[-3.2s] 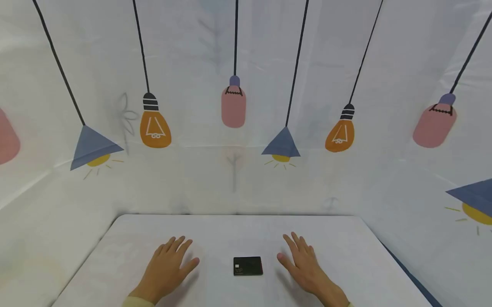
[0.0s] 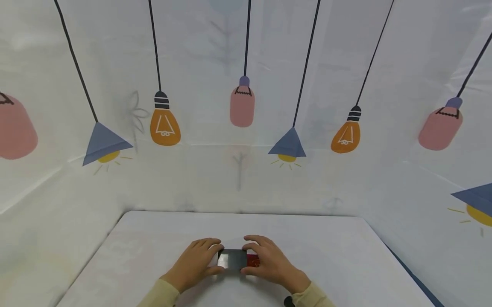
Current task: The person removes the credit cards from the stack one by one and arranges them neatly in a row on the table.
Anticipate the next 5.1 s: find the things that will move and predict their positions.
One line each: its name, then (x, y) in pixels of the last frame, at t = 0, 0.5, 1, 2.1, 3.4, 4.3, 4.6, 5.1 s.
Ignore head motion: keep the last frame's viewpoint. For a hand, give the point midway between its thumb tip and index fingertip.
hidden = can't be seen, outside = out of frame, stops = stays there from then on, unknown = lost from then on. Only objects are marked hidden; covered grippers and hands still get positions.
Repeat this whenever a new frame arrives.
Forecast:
plain black card: (232, 260) (207, 262) (176, 274) (150, 291) (151, 297) stops
left hand: (223, 262) (198, 266) (165, 280) (134, 297) (134, 304) (164, 275) (178, 269) (200, 261)
right hand: (241, 265) (216, 269) (184, 279) (155, 300) (159, 303) (187, 283) (206, 271) (236, 262)

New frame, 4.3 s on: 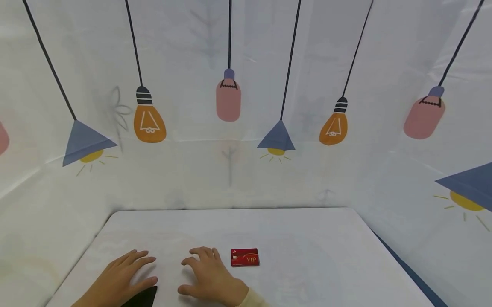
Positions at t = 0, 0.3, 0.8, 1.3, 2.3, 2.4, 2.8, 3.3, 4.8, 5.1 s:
red VIP card: (245, 257) (245, 257) (245, 257) (245, 257) (245, 257) (245, 257) (244, 258) (244, 256) (231, 255) (223, 257)
left hand: (153, 275) (167, 268) (189, 259) (211, 257) (235, 261) (236, 261) (236, 262) (236, 262) (225, 258) (218, 259)
right hand: (177, 282) (195, 269) (226, 258) (250, 257) (257, 262) (256, 261) (253, 260) (253, 261) (244, 260) (238, 261)

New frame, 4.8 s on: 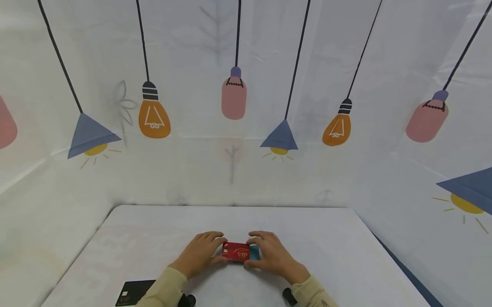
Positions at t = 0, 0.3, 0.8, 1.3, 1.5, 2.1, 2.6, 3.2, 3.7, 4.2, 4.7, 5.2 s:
red VIP card: (236, 252) (229, 253) (215, 254) (203, 264) (196, 268) (185, 273) (181, 277) (182, 279) (184, 276) (187, 274) stops
left hand: (226, 254) (220, 256) (205, 259) (189, 272) (182, 277) (170, 284) (163, 290) (162, 296) (162, 296) (162, 296) (167, 289) (185, 278)
right hand: (245, 257) (240, 258) (226, 260) (211, 273) (203, 276) (192, 284) (186, 291) (184, 297) (184, 295) (184, 295) (190, 285) (205, 275)

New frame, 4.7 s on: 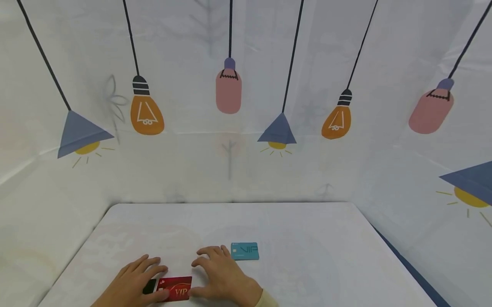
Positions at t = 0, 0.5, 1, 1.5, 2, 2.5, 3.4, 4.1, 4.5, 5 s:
light blue VIP card: (244, 251) (244, 251) (244, 251) (244, 251) (244, 251) (244, 251) (244, 252) (243, 252) (241, 251) (232, 254)
left hand: (165, 288) (183, 277) (194, 271) (208, 264) (226, 257) (234, 255) (235, 256) (235, 255) (233, 254) (225, 257)
right hand: (188, 284) (203, 274) (223, 266) (238, 259) (251, 257) (257, 257) (253, 255) (253, 255) (252, 255) (246, 257)

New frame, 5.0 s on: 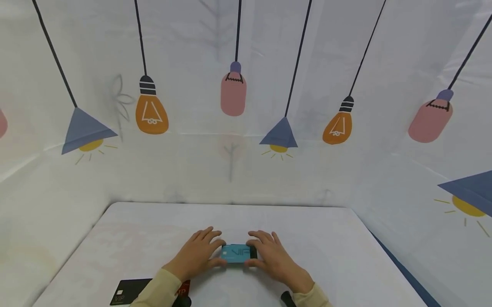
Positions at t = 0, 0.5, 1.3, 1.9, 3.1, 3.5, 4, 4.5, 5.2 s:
light blue VIP card: (236, 253) (227, 260) (215, 273) (209, 284) stops
left hand: (225, 258) (216, 265) (202, 278) (199, 290) (199, 292) (199, 292) (198, 293) (199, 290) (210, 275)
right hand: (246, 259) (238, 265) (225, 279) (220, 290) (220, 293) (220, 292) (220, 292) (222, 290) (235, 274)

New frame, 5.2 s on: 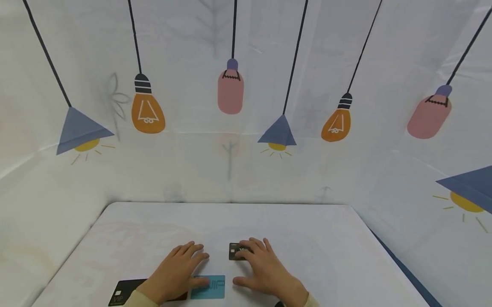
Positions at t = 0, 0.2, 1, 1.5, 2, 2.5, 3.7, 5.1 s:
left hand: (209, 275) (214, 268) (230, 255) (232, 255) (232, 256) (232, 257) (230, 254) (228, 252)
right hand: (234, 274) (241, 269) (257, 258) (254, 256) (252, 256) (252, 257) (250, 254) (250, 253)

